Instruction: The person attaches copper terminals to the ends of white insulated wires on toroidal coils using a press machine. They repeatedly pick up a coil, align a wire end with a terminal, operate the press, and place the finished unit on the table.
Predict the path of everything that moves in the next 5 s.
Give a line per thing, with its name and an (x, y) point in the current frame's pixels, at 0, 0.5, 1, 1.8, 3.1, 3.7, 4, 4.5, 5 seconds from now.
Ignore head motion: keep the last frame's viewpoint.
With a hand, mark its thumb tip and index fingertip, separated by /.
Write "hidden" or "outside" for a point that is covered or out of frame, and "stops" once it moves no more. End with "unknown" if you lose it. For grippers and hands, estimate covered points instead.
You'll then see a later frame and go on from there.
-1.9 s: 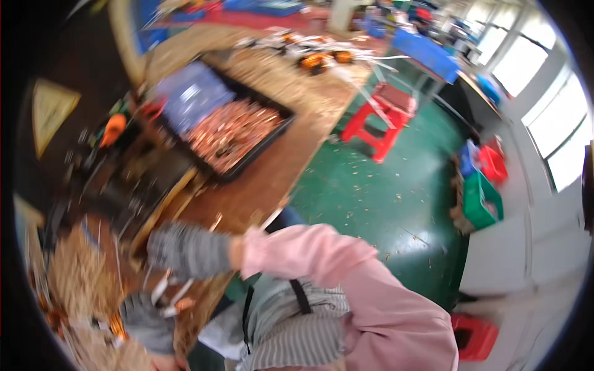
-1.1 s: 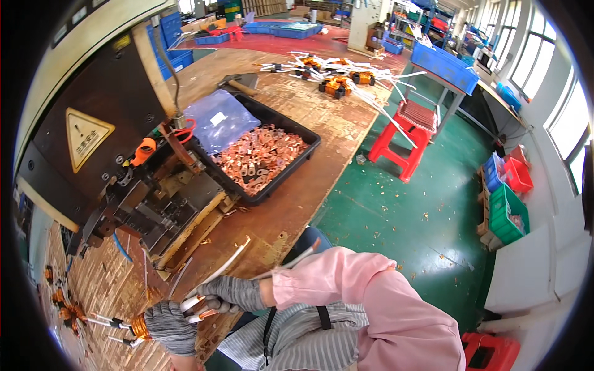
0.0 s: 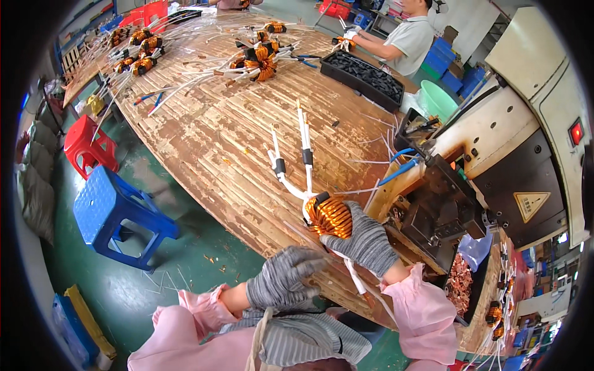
copper toroidal coil with white wires: (328, 216) (362, 251) (364, 229) (374, 212) (343, 176) (348, 175) (348, 175) (361, 182) (354, 179)
copper ring terminal: hidden hidden hidden hidden hidden hidden hidden (505, 291) (413, 267)
left hand: (316, 292)/(326, 263) (307, 271)/(330, 256) (329, 249)/(347, 220) (341, 231)/(368, 202) (322, 199)/(336, 169) (325, 199)/(341, 168) (323, 197)/(341, 170) (339, 207)/(354, 171) (329, 197)/(346, 170)
right hand: (326, 238)/(345, 204) (372, 268)/(370, 233) (400, 299)/(401, 273) (397, 281)/(401, 270) (446, 275)/(451, 268) (445, 273)/(452, 270) (448, 272)/(455, 270) (508, 298)/(505, 291) (416, 276)/(422, 268)

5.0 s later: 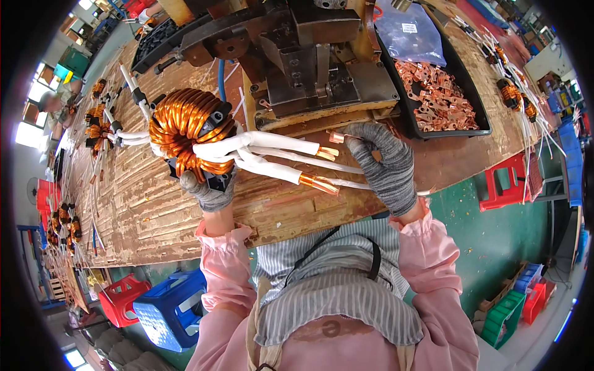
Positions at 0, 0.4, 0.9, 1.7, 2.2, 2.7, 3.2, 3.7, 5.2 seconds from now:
copper ring terminal: (339, 138) (335, 149) (331, 153) (341, 113) (328, 90) (327, 82) (315, 84) (316, 84) hidden
left hand: (181, 179)/(185, 132) (184, 177)/(185, 131) (184, 179)/(189, 129) (194, 174)/(195, 122) (190, 171)/(198, 125) (187, 163)/(193, 126) (188, 163)/(194, 126) (190, 164)/(195, 125) (185, 200)/(217, 134)
right hand: (353, 143)/(351, 129) (348, 151)/(347, 137) (345, 160)/(339, 144) (359, 109)/(352, 103) (346, 83)/(342, 78) (339, 74)/(336, 70) (369, 63)/(366, 58) (407, 67)/(407, 65) (323, 193)/(319, 172)

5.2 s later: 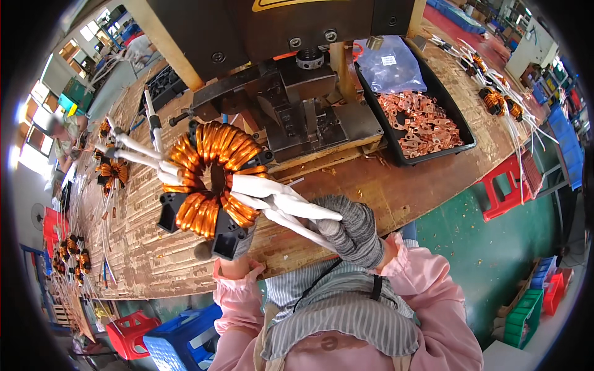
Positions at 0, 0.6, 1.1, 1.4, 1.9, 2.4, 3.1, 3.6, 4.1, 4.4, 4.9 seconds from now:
copper toroidal coil with white wires: (213, 181) (202, 195) (215, 172) (214, 170) (213, 169) (211, 170) (211, 170) (212, 168) (209, 170) (206, 169) (203, 168)
copper ring terminal: hidden hidden (323, 195) (316, 188) (320, 190) hidden hidden hidden hidden hidden (297, 176)
copper ring terminal: hidden hidden hidden hidden hidden (332, 160) (331, 162) (333, 168) (327, 155) (320, 141) (317, 131)
left hand: (200, 235)/(225, 178) (198, 214)/(235, 167) (206, 208)/(238, 163) (203, 211)/(239, 157) (205, 211)/(239, 159) (202, 209)/(235, 154) (200, 209)/(233, 154) (204, 206)/(236, 154) (202, 209)/(232, 155) (202, 203)/(226, 154) (197, 193)/(216, 156)
right hand: (318, 223)/(315, 206) (315, 216)/(307, 195) (404, 123)/(409, 115) (406, 123)/(405, 117) (396, 117)/(394, 107) (344, 160)/(344, 158) (346, 162)/(337, 152) (334, 174)/(333, 158) (338, 154)/(332, 152) (343, 138)/(333, 131) (334, 123)/(327, 118)

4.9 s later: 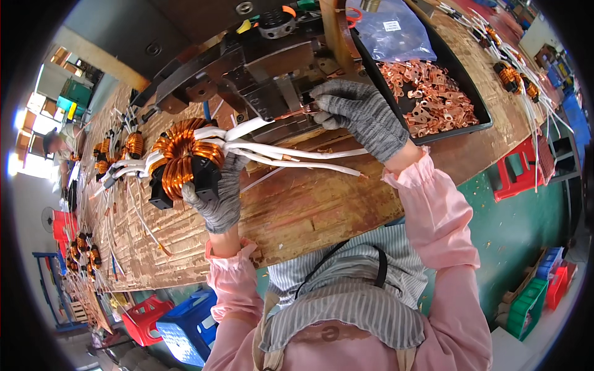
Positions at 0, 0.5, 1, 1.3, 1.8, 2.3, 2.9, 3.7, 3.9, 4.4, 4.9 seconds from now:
copper toroidal coil with white wires: (187, 160) (186, 155) (180, 154) (180, 154) (174, 158) (172, 157) (184, 170) (180, 202) (183, 195) (191, 184) (190, 178)
copper ring terminal: (290, 159) (286, 163) (285, 166) (286, 166) hidden hidden hidden hidden (304, 231) (280, 224) (262, 228)
copper ring terminal: (306, 109) (302, 102) (301, 103) (300, 103) (294, 104) (293, 104) (313, 143) (310, 185) (312, 189) (322, 179) (308, 164)
left hand: (181, 189)/(202, 144) (183, 178)/(195, 141) (179, 181)/(187, 144) (180, 179)/(192, 140) (170, 182)/(187, 140) (172, 184)/(186, 142) (162, 223)/(188, 154) (175, 252)/(188, 194) (177, 231)/(191, 186) (175, 216)/(188, 176) (169, 206)/(180, 172)
right hand: (325, 99)/(318, 93) (316, 89)/(309, 87) (316, 93)/(310, 91) (315, 93)/(309, 90) (307, 94)/(300, 91) (306, 96)/(300, 93) (331, 148)/(317, 137) (325, 180)/(313, 174) (329, 186)/(313, 177) (345, 182)/(328, 165) (332, 165)/(321, 148)

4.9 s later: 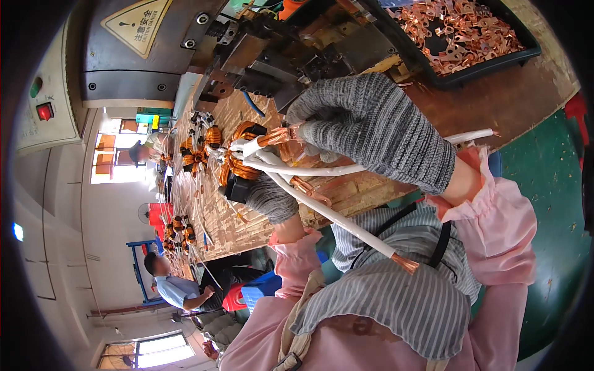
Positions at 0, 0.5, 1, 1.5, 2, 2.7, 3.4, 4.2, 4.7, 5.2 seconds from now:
copper toroidal coil with white wires: (245, 158) (237, 160) (246, 163) (253, 179) (254, 184) (251, 180) (248, 181) (249, 177) (248, 175) (231, 153)
copper ring terminal: (316, 195) (296, 197) (312, 174) hidden hidden (354, 220) (358, 197) hidden hidden hidden
copper ring terminal: (287, 134) (294, 129) (321, 122) hidden hidden hidden hidden (341, 161) (345, 157) (321, 104)
left hand: (228, 183)/(237, 155) (226, 188)/(235, 161) (231, 191)/(247, 153) (246, 217)/(260, 170) (253, 217)/(273, 170) (243, 219)/(252, 175) (237, 220)/(250, 171) (240, 222)/(259, 165) (240, 217)/(261, 160) (230, 183)/(243, 137)
right hand: (310, 131)/(301, 117) (313, 127)/(305, 111) (338, 117)/(336, 104) (349, 154)/(343, 146) (364, 183)/(367, 165) (386, 122)/(383, 105) (386, 110)/(390, 109) (352, 158)/(348, 154) (359, 150)/(350, 147) (335, 95)/(329, 89)

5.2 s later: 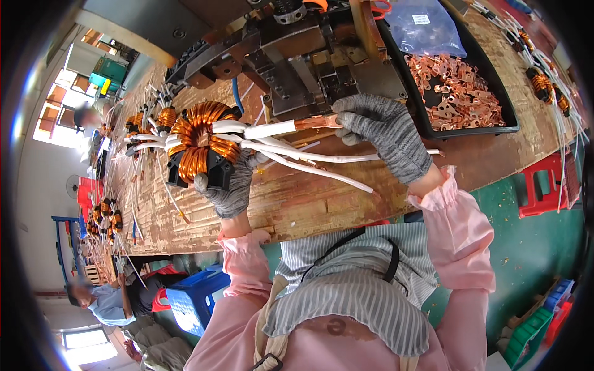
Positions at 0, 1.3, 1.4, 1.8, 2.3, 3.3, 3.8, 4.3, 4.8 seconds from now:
copper toroidal coil with white wires: (204, 145) (204, 127) (204, 128) (204, 125) (197, 148) (394, 220) (546, 161) (541, 72) hidden
copper ring terminal: (328, 122) (321, 87) (318, 87) (321, 87) (332, 122) hidden hidden hidden hidden
left hand: (197, 180)/(219, 129) (196, 148)/(217, 115) (197, 147)/(218, 114) (199, 148)/(217, 113) (189, 191)/(214, 139) (392, 299)/(415, 223) (346, 227)/(343, 197) (350, 227)/(342, 198) (219, 157)/(200, 141)
right hand: (347, 118)/(339, 110) (335, 73)/(333, 73) (344, 69)/(343, 67) (419, 60)/(420, 59) (428, 60)/(426, 55) (413, 264)/(414, 234) (531, 200)/(524, 200) (545, 75)/(551, 75) (468, 163)/(467, 157)

